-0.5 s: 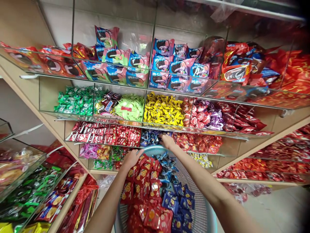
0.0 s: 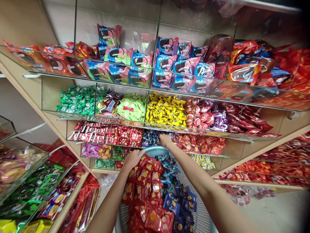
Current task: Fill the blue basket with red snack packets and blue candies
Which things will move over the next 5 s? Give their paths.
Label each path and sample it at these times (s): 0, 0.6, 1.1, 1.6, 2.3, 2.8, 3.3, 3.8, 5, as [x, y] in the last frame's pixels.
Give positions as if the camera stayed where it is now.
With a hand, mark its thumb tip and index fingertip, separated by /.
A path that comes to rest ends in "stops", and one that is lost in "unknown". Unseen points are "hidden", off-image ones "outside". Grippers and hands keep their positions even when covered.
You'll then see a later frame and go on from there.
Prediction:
dark blue wrapped candy: hidden hidden hidden hidden [154, 138] [160, 142] [165, 152] hidden hidden
blue candy packet: hidden hidden hidden hidden hidden hidden hidden [161, 139] [182, 187]
right hand: [158, 144]/[159, 138] [157, 150]/[162, 146] [155, 146]/[161, 146] [147, 144]/[152, 139] [153, 140]/[155, 139] [161, 138]/[161, 142] [167, 153]/[166, 154] [161, 139]/[160, 136] [189, 189]/[185, 187]

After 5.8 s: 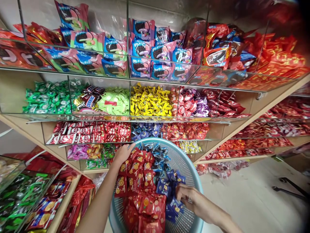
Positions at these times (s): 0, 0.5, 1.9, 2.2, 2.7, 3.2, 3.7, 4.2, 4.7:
blue candy packet: [176, 206] [184, 208] [182, 200] stops
blue candy packet: hidden hidden [146, 130] [140, 142] [135, 146] [147, 144] [173, 170] [170, 173] [169, 174]
left hand: [134, 145]/[131, 152] [134, 145]/[131, 151] [134, 145]/[131, 151] [130, 143]/[132, 145] [131, 146]/[132, 150] stops
right hand: [186, 199]/[180, 203] [194, 200]/[188, 198] [148, 130]/[147, 131] [144, 139]/[145, 141] [140, 145]/[140, 146] [150, 143]/[151, 145] [181, 171]/[180, 174] [175, 170]/[174, 173] [169, 158]/[169, 162]

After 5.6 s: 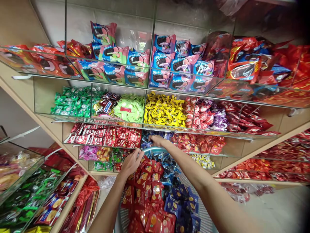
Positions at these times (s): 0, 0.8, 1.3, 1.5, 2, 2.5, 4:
blue candy packet: [151, 139] [175, 164] [184, 188] [180, 189] [180, 191] hidden hidden
dark blue wrapped candy: hidden hidden hidden hidden hidden [145, 140] [172, 152]
right hand: [152, 147]/[149, 140] [174, 166]/[176, 163] [186, 194]/[189, 189] [184, 195]/[183, 190] [169, 165]/[171, 165] [144, 139]/[148, 136] [178, 156]/[179, 159]

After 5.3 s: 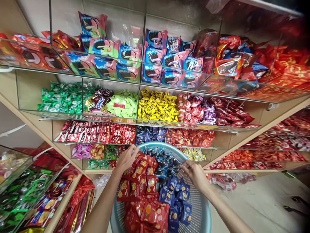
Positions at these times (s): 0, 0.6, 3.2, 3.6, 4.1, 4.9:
light blue plastic basket: [161, 199] [161, 197] [162, 199] [161, 195] stops
blue candy packet: hidden hidden hidden hidden [139, 138] [148, 134]
right hand: [182, 165]/[185, 171] [177, 163]/[182, 167] [174, 170]/[173, 172] [140, 142]/[142, 141] [137, 145]/[139, 140] [149, 132]/[148, 133]

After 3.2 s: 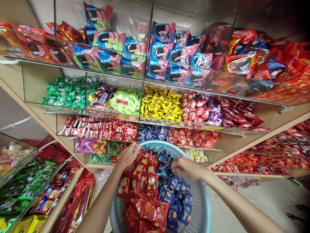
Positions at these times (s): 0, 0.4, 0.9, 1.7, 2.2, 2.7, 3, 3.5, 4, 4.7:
light blue plastic basket: [161, 197] [160, 193] [159, 190] [160, 191] [159, 193] [159, 193] [159, 193] [159, 196] stops
blue candy packet: hidden hidden [141, 136] [150, 132] [142, 146] [143, 148] [142, 148] [154, 149] [178, 182] [176, 182]
right hand: [175, 169]/[173, 171] [141, 139]/[144, 139] [138, 142]/[140, 137] [150, 130]/[150, 131] [144, 144]/[145, 142] [146, 143]/[144, 146] [147, 142]/[145, 147] [159, 144]/[158, 148] [180, 175]/[187, 183] [163, 161]/[166, 165]

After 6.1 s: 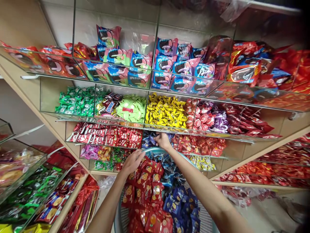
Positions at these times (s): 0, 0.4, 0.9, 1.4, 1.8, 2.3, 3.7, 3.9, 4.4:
light blue plastic basket: [167, 203] [167, 204] [166, 204] [166, 204] [164, 202] [164, 201] [168, 206] [173, 210] [151, 211]
blue candy packet: [153, 139] [146, 157] [148, 157] [147, 157] [158, 159] [183, 181] [191, 188] stops
left hand: [144, 153]/[145, 159] [142, 152]/[145, 155] [143, 154]/[144, 157] [142, 153]/[143, 156] [143, 151]/[142, 155] [146, 153]/[144, 153] [144, 152]/[144, 151] [146, 155]/[146, 154] [134, 155]/[136, 155]
right hand: [154, 138]/[156, 134] [153, 160]/[149, 158] [153, 156]/[152, 152] [152, 153]/[153, 156] [161, 153]/[162, 156] [183, 174]/[183, 173] [185, 157]/[187, 162] [187, 159]/[189, 162] [176, 163]/[179, 169]

